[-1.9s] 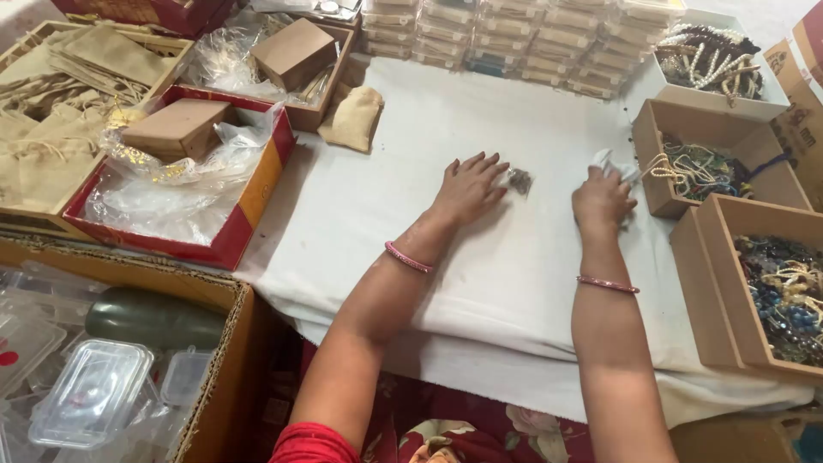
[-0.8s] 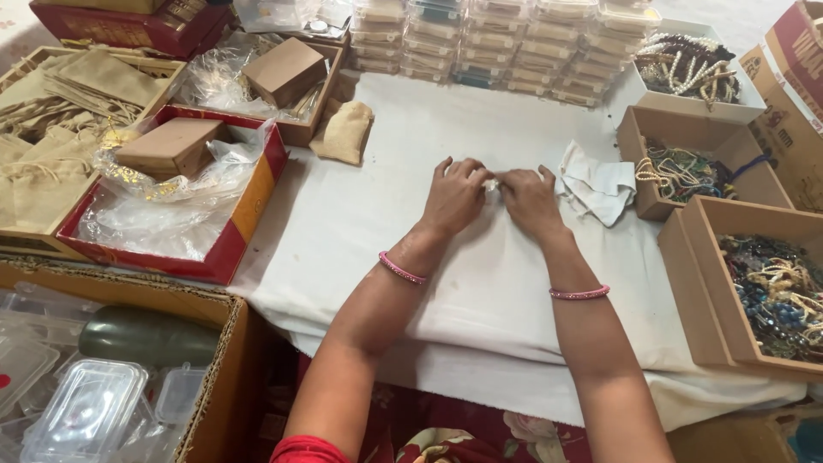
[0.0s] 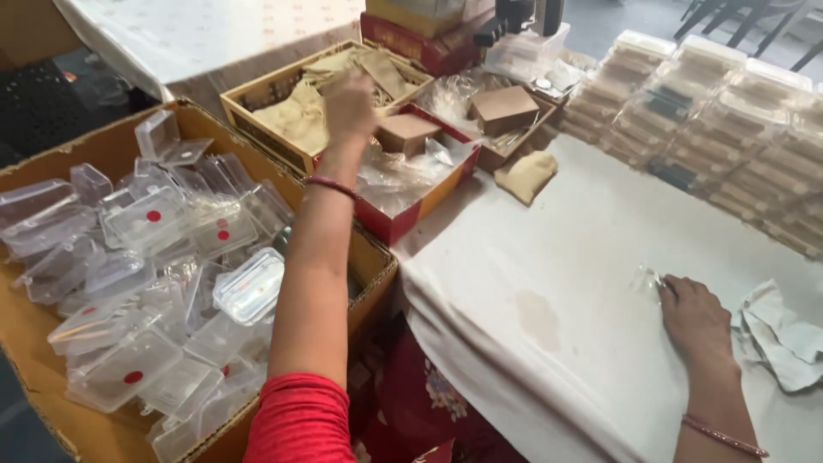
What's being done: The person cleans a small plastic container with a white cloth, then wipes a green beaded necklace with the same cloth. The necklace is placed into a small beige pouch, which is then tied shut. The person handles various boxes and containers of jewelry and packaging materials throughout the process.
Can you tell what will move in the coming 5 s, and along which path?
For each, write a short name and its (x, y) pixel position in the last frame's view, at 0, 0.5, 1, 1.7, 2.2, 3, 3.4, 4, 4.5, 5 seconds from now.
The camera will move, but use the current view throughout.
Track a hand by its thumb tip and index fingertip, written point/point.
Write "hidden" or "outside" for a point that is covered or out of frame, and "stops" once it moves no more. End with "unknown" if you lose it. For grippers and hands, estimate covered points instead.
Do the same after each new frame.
small clear bag with beaded necklace: (647, 282) (647, 282) (647, 282) hidden hidden (670, 275) (632, 267) (645, 274) (637, 273) (630, 270)
small beige drawstring pouch: hidden (302, 100) (320, 74) (608, 222) (610, 234) (634, 247) (639, 249) (645, 252) (655, 257) (654, 262)
left hand: (359, 91)/(367, 81) (336, 139)/(316, 113) (319, 76)/(314, 74) (623, 280)/(621, 254) (609, 255)/(611, 242) (632, 266)/(628, 261) (634, 268)/(636, 256) (635, 278)/(648, 267) (633, 266)/(637, 259) (630, 279)/(636, 258)
right hand: (663, 288)/(668, 278) (668, 290)/(673, 279) (665, 288)/(670, 278) (644, 285)/(664, 288) (663, 290)/(655, 281) (691, 265)/(695, 261) (635, 279)/(635, 271) (644, 278)/(666, 264) (641, 283)/(659, 270) (637, 286)/(638, 278)

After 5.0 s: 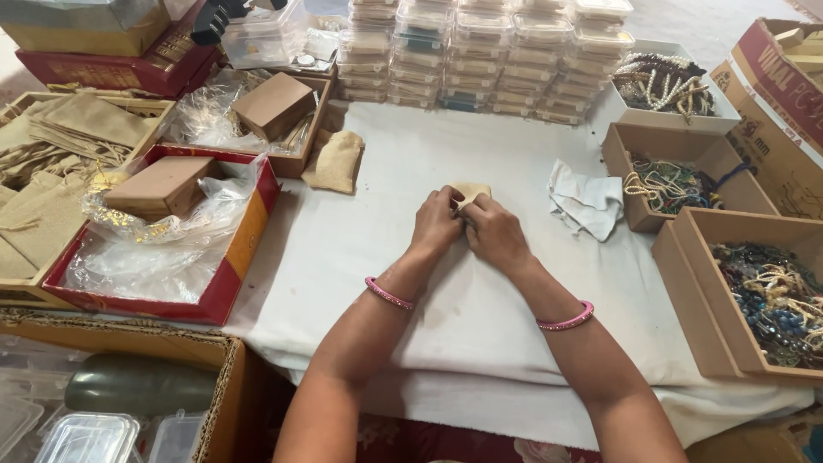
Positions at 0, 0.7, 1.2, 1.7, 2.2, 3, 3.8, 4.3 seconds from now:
small beige drawstring pouch: (471, 194) (470, 195) (467, 199) (471, 203) (472, 199) (470, 200) (465, 210) (460, 212)
left hand: (462, 217)/(458, 196) (459, 216)/(456, 190) (462, 215)/(451, 187) (467, 224)/(461, 196) (468, 218)/(466, 201) (463, 216)/(457, 207) (444, 218)/(437, 214) (436, 227)/(431, 217)
right hand: (468, 222)/(465, 215) (472, 222)/(473, 205) (472, 218)/(473, 206) (482, 219)/(481, 207) (482, 211)/(487, 202) (479, 218)/(478, 201) (505, 231)/(501, 217) (471, 216)/(465, 212)

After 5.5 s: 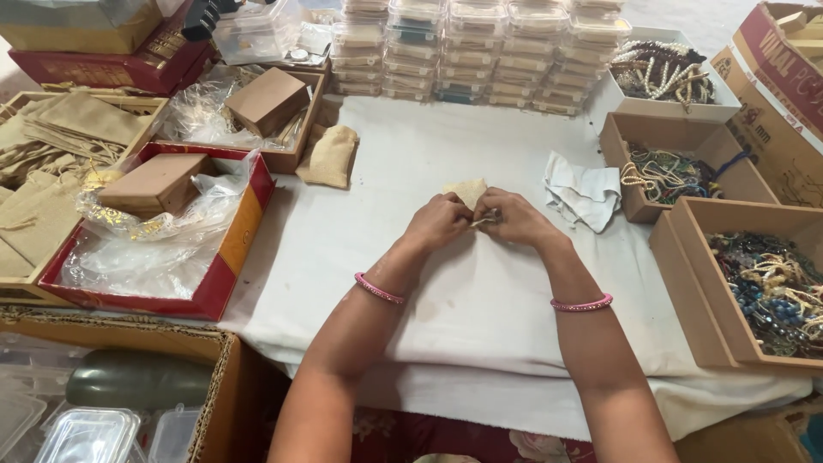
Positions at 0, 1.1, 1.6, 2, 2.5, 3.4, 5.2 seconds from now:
small beige drawstring pouch: (467, 194) (473, 196) (471, 214) (476, 218) (476, 223) (468, 217) hidden
left hand: (466, 221)/(470, 222) (468, 207)/(460, 204) (462, 198)/(462, 195) (470, 215)/(467, 196) (464, 215)/(460, 205) (466, 203)/(467, 199) outside
right hand: (481, 229)/(478, 219) (476, 220)/(474, 207) (474, 207)/(472, 199) (481, 212)/(481, 191) (478, 220)/(475, 207) (475, 213)/(472, 207) unknown

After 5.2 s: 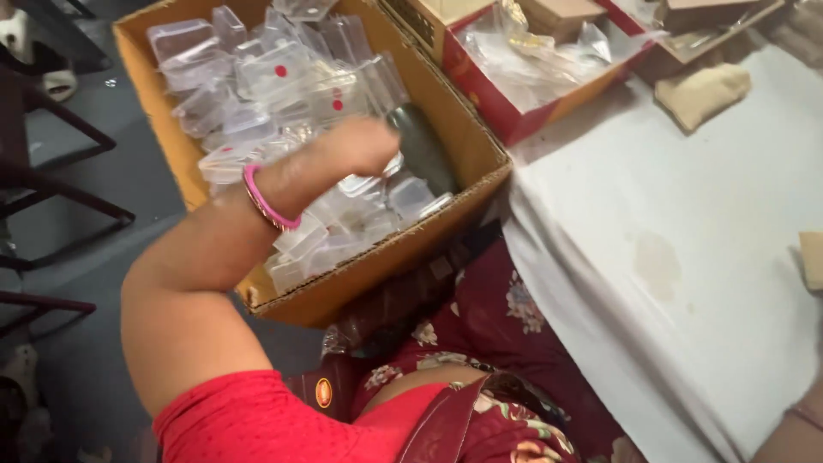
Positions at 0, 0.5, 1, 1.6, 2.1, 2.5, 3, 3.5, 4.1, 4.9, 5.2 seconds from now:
small clear plastic container with hinged lid: hidden hidden hidden (424, 102) (779, 209) (818, 258) (797, 270) (808, 259) outside (800, 211) (814, 212)
left hand: (381, 172)/(375, 159) (352, 207)/(344, 152) (360, 229)/(385, 216) (424, 139)/(433, 119) (778, 210)/(800, 207) (776, 270)/(817, 211) (782, 265)/(810, 228) (759, 280)/outside outside outside outside

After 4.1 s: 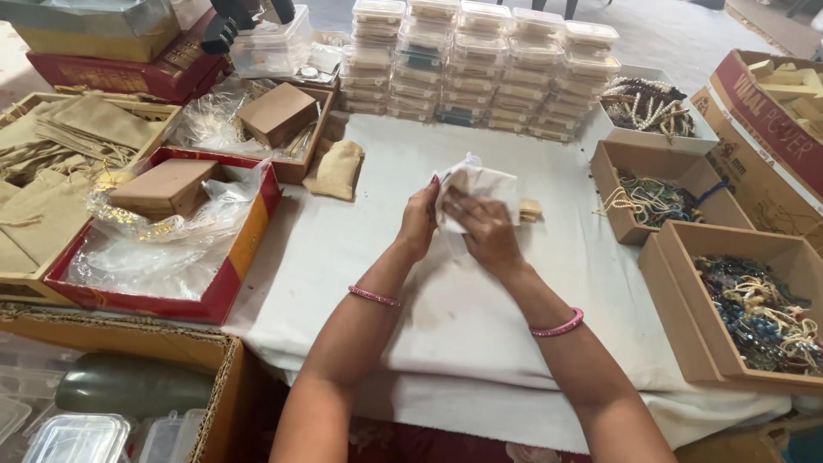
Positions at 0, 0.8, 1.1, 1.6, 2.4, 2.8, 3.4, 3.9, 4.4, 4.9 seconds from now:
white cloth: (484, 190) (477, 204) (472, 197) (461, 183) (467, 195) (469, 177) (461, 193) (464, 174) (463, 184) (447, 196)
small clear plastic container with hinged lid: (455, 174) (444, 194) (449, 190) (442, 186) (446, 183) (443, 179) stops
left hand: (435, 181)/(456, 179) (439, 168)/(460, 188) (434, 168)/(461, 183) (422, 165)/(455, 168) (410, 164)/(454, 164) (429, 166)/(456, 169) (407, 162)/(443, 156) (423, 162)/(457, 162) (421, 165)/(455, 165) (414, 166)/(445, 163)
right hand: (463, 221)/(447, 201) (444, 239)/(446, 201) (449, 210)/(453, 183) (447, 202)/(446, 178) (451, 204)/(453, 196) (440, 210)/(446, 175) (432, 218)/(427, 193) (430, 220)/(440, 177) (441, 208)/(446, 173) (435, 217)/(442, 203)

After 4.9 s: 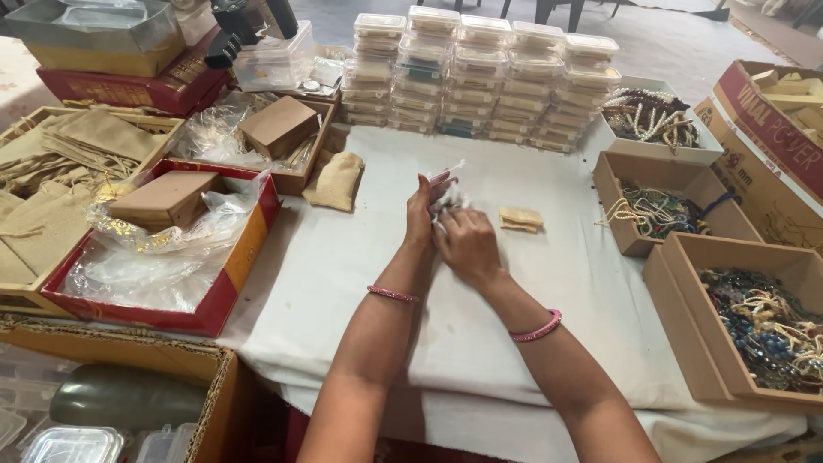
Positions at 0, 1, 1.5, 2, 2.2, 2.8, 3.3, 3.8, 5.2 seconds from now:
white cloth: (450, 206) (452, 184) (467, 172) (463, 188) (465, 193) (472, 185) (477, 196) (435, 196) (505, 194)
small clear plastic container with hinged lid: (442, 184) (458, 163) (456, 177) (463, 171) (458, 170) (453, 176) (457, 175) (407, 162) (477, 173)
left hand: (416, 176)/(447, 172) (419, 175)/(452, 156) (436, 179)/(472, 171) (426, 173)/(467, 169) (416, 169)/(461, 163) (457, 181)/(460, 157) (462, 186)/(462, 170) (416, 168)/(413, 150) (469, 189)/(449, 175)
right hand: (438, 227)/(445, 213) (445, 227)/(445, 198) (453, 218)/(453, 183) (451, 225)/(441, 196) (451, 228)/(439, 206) (471, 212)/(468, 191) (468, 207)/(473, 182) (435, 222)/(435, 180) (487, 187)/(498, 183)

